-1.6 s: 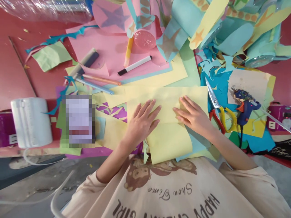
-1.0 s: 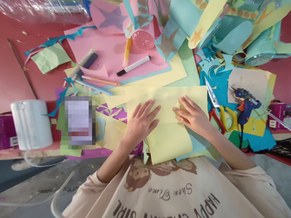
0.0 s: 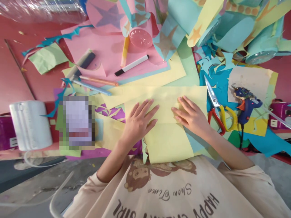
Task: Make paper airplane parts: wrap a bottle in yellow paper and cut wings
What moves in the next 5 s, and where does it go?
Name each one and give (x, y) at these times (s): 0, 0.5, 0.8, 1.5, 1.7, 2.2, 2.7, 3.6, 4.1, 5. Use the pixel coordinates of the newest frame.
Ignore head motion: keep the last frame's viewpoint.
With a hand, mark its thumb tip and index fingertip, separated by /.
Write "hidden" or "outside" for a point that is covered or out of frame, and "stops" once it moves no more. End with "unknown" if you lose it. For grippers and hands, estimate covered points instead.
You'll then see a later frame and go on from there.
creased yellow paper sheet: (165, 105) (166, 105) (166, 105) (167, 104) (167, 104) (162, 99) stops
left hand: (155, 119)/(158, 106) (155, 118)/(159, 107) (158, 120)/(158, 106) (158, 120)/(158, 106) (158, 120)/(158, 106) (155, 115)/(162, 107) (168, 129)/(172, 118) (136, 132)/(138, 119) (134, 135)/(135, 119) (135, 136)/(136, 119)
right hand: (176, 116)/(172, 109) (177, 116)/(172, 110) (175, 119)/(169, 115) (188, 128)/(181, 124) (201, 129)/(195, 124) (195, 123)/(191, 118) (178, 129)/(176, 127) (201, 127)/(197, 123) (202, 127)/(201, 128) (205, 124)/(202, 122)

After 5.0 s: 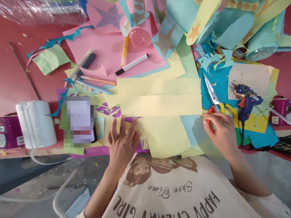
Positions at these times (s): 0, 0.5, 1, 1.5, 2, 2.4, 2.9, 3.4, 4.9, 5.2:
creased yellow paper sheet: (160, 97) (162, 96) (173, 97) (167, 106) (182, 91) (177, 89) (179, 80) (174, 88) (176, 86) (168, 76)
left hand: (136, 134)/(136, 117) (135, 132)/(136, 118) (145, 137)/(155, 132) (155, 125)/(152, 106) (158, 99)/(155, 75) (164, 96)/(158, 72) (163, 94)/(167, 78) (164, 97)/(157, 76) (153, 93)/(155, 96) (144, 87)/(151, 87)
right hand: (205, 122)/(202, 120) (209, 112)/(207, 103) (208, 113)/(205, 113) (189, 158)/(186, 151) (219, 101)/(199, 108) (193, 81)/(188, 76) (196, 83)/(184, 83) (192, 82)/(183, 83) (203, 81)/(192, 82) (204, 84)/(199, 72)

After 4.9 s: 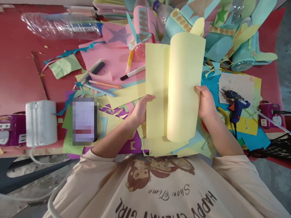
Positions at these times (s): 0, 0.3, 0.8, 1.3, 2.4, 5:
creased yellow paper sheet: (173, 90) (166, 81) (156, 81) (154, 91) (126, 72) (124, 72)
red and yellow scissors: (216, 119) (216, 119) (216, 119) (216, 119) (209, 108) hidden
left hand: (152, 96)/(154, 99) (145, 90)/(151, 91) (139, 99)/(140, 96) (144, 107)/(145, 107) (127, 99)/(129, 97) (123, 100)/(128, 97)
right hand: (195, 86)/(187, 87) (196, 88)/(192, 79) (206, 81)/(206, 84) (168, 112)/(156, 102) (210, 121)/(214, 108) unknown

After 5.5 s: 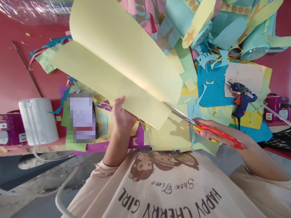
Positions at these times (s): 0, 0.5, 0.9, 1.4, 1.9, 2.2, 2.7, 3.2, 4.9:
creased yellow paper sheet: (125, 65) (127, 65) (127, 65) (128, 65) (126, 64) (125, 64) (128, 62) (135, 65) (145, 69)
left hand: (125, 96)/(129, 93) (124, 95)/(131, 95) (125, 96)/(131, 96) (125, 95)/(131, 95) (125, 96)/(131, 95) (125, 96)/(132, 94) (130, 97)/(135, 93) (137, 99)/(143, 98) (146, 105)/(150, 97)
right hand: (197, 135)/(186, 126) (196, 136)/(186, 128) (199, 135)/(187, 128) (198, 135)/(188, 130) (198, 134)/(188, 129) (194, 134)/(188, 128) (205, 137)/(191, 132) (199, 134)/(189, 130) (198, 133)/(190, 133)

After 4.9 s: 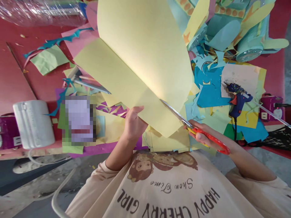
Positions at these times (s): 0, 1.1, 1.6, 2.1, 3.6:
creased yellow paper sheet: (142, 70) (149, 80) (145, 80) (150, 83) (152, 84)
left hand: (143, 106)/(147, 99) (150, 112)/(155, 103) (152, 113)/(158, 106) (150, 113)/(156, 103) (142, 102)/(150, 102)

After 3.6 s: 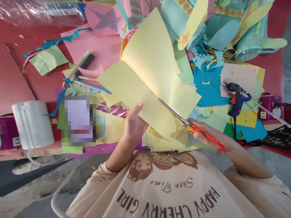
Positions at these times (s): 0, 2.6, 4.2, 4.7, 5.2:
creased yellow paper sheet: (152, 84) (158, 87) (160, 92) stops
red and yellow scissors: (187, 124) (184, 121) hidden (208, 119) (198, 125)
left hand: (142, 102)/(150, 101) (153, 109)/(158, 108) (136, 100)/(141, 99) (139, 99)/(144, 97) (145, 101)/(151, 99)

